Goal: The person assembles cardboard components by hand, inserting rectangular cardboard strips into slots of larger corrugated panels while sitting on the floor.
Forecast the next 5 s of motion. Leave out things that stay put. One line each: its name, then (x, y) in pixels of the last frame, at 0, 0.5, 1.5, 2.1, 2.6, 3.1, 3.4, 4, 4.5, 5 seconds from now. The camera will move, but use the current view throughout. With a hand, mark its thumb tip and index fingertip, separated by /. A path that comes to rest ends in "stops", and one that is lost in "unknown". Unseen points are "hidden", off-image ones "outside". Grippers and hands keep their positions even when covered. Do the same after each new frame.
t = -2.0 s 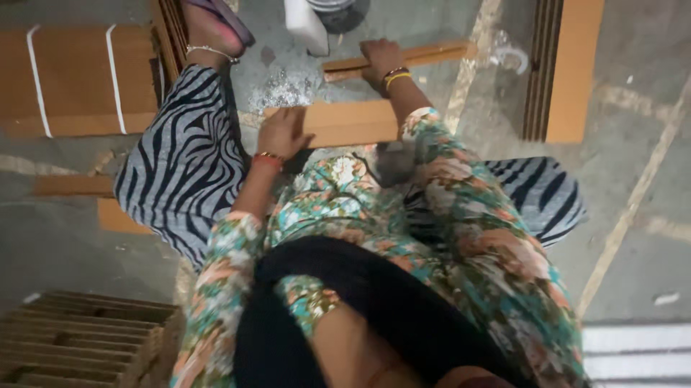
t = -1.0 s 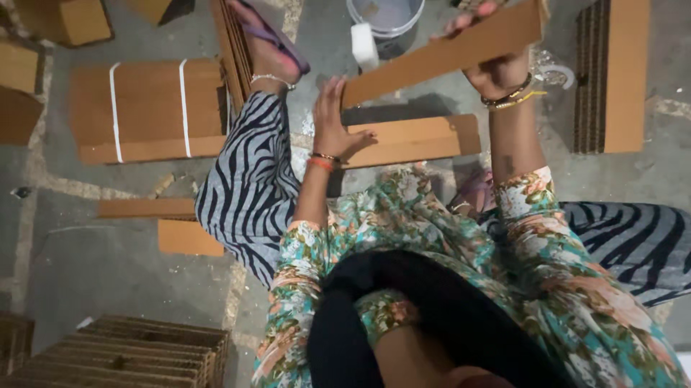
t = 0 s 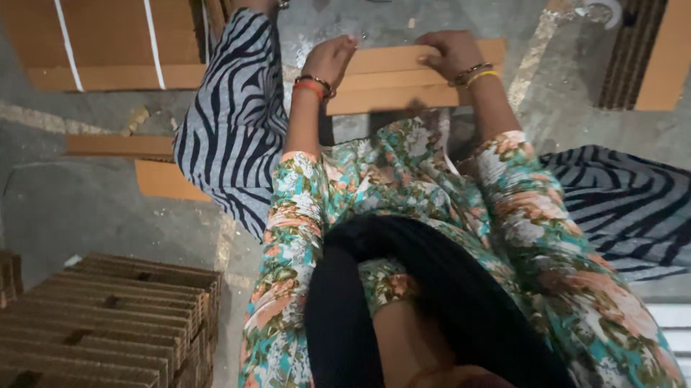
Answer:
honeycomb cardboard panel block: (397, 93) (406, 97) (439, 43) (447, 57) (405, 69) (410, 62) (416, 29) outside (434, 50) (445, 58)
narrow folded cardboard strip: (405, 58) (415, 67) (421, 67) (407, 46) (392, 55) (400, 49) (395, 43) (396, 49) (396, 45) (398, 60)
left hand: (355, 46)/(351, 49) (371, 88)/(366, 53) (388, 95)/(389, 54) (388, 99)/(372, 41) (287, 44)/(308, 34) (342, 59)/(317, 32) (378, 93)/(362, 31) (384, 86)/(380, 36) (380, 96)/(373, 35) (367, 105)/(353, 49)
right hand: (421, 61)/(419, 43) (427, 66)/(422, 53) (423, 103)/(427, 53) (414, 86)/(415, 35) (491, 24)/(477, 9) (468, 38)/(491, 9) (404, 85)/(417, 26) (394, 94)/(393, 40) (404, 83)/(399, 32) (444, 96)/(452, 42)

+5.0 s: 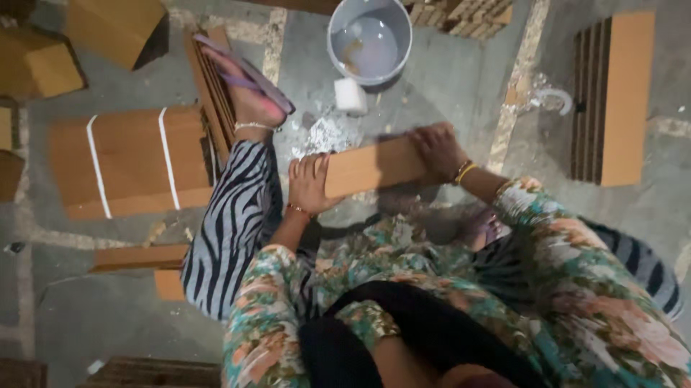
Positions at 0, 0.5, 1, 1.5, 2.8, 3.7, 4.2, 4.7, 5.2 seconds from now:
left hand: (347, 194)/(328, 152) (348, 191)/(330, 151) (362, 189)/(344, 141) (363, 188)/(348, 146) (355, 190)/(331, 153) (363, 186)/(345, 142) (354, 178)/(350, 144) (368, 187)/(348, 143) (353, 183)/(329, 144)
right hand: (418, 176)/(414, 133) (418, 177)/(417, 130) (383, 180)/(376, 144) (370, 187)/(358, 151) (423, 178)/(415, 132) (374, 184)/(369, 141) (374, 184)/(362, 147) (366, 183)/(354, 142) (411, 158)/(401, 126)

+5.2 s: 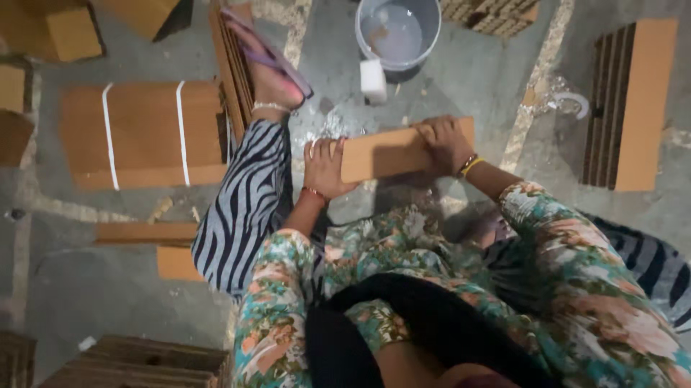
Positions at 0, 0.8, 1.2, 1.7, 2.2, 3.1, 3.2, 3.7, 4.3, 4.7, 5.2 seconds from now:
left hand: (361, 180)/(341, 138) (362, 180)/(341, 137) (370, 174)/(363, 134) (371, 174)/(366, 138) (362, 190)/(348, 140) (351, 184)/(335, 143) (349, 186)/(333, 146) (367, 183)/(356, 137) (371, 183)/(360, 138) (370, 185)/(358, 140) (354, 188)/(339, 145)
right hand: (421, 159)/(414, 126) (416, 161)/(413, 124) (379, 181)/(375, 136) (380, 186)/(374, 137) (395, 166)/(387, 133) (421, 173)/(416, 126) (422, 173)/(414, 128) (382, 168)/(381, 131) (381, 182)/(379, 138) (385, 166)/(378, 136) (427, 177)/(419, 130)

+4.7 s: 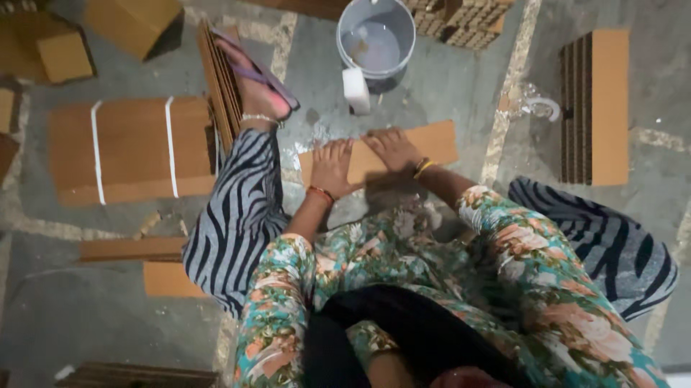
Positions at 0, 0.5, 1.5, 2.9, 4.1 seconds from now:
left hand: (362, 185)/(348, 140) (346, 188)/(330, 146) (356, 184)/(344, 139) (344, 186)/(325, 140) (339, 178)/(330, 160)
right hand: (376, 165)/(368, 136) (418, 175)/(408, 129) (387, 160)/(375, 132) (412, 163)/(401, 125) (410, 166)/(408, 152)

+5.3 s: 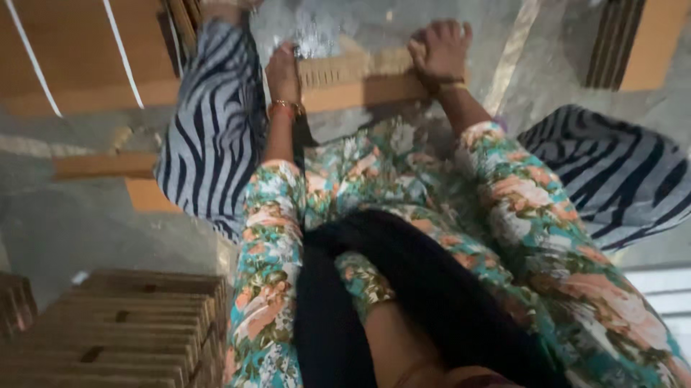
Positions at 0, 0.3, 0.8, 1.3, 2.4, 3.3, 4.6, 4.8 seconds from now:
honeycomb cardboard panel block: (365, 80) (377, 114) (378, 116) (377, 113) (375, 116) (376, 121) (365, 111) (364, 118)
left hand: (286, 49)/(291, 48) (321, 88)/(315, 78) (348, 101)/(339, 80) (332, 98)/(320, 79) (308, 92)/(298, 89) (325, 102)/(315, 90) (265, 76)/(269, 88) (274, 80)/(276, 93)
right hand: (411, 48)/(418, 38) (355, 110)/(354, 90) (346, 108)/(347, 94) (354, 103)/(357, 86) (447, 81)/(452, 80) (328, 113)/(330, 100) (457, 70)/(447, 84) (453, 67)/(446, 79)

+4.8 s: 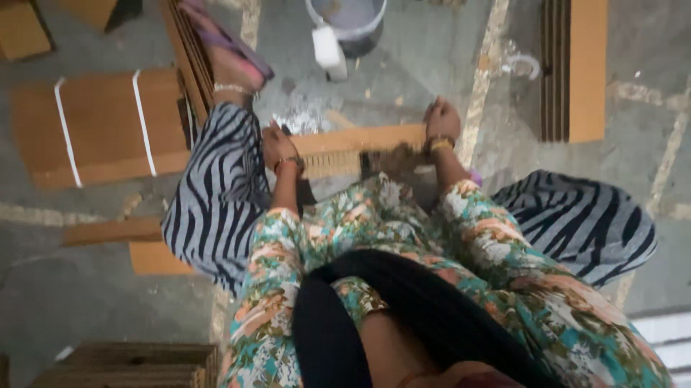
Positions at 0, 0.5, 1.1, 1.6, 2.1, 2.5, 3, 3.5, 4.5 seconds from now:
honeycomb cardboard panel block: (361, 151) (362, 154) (368, 160) (366, 163) (363, 160) (365, 156) (390, 101) (529, 41) outside
left hand: (274, 122)/(276, 134) (277, 129)/(279, 136) (306, 120)/(297, 116) (322, 130)/(306, 124) (297, 122)/(296, 123) (280, 124)/(278, 130) (273, 130)/(263, 131) (284, 124)/(270, 122) (294, 118)/(283, 108)
right hand: (439, 98)/(434, 109) (440, 108)/(438, 117) (316, 136)/(317, 124) (312, 144)/(313, 133) (356, 184)/(348, 142) (364, 188)/(341, 144) (395, 132)/(412, 96) outside (468, 25)/(503, 18)

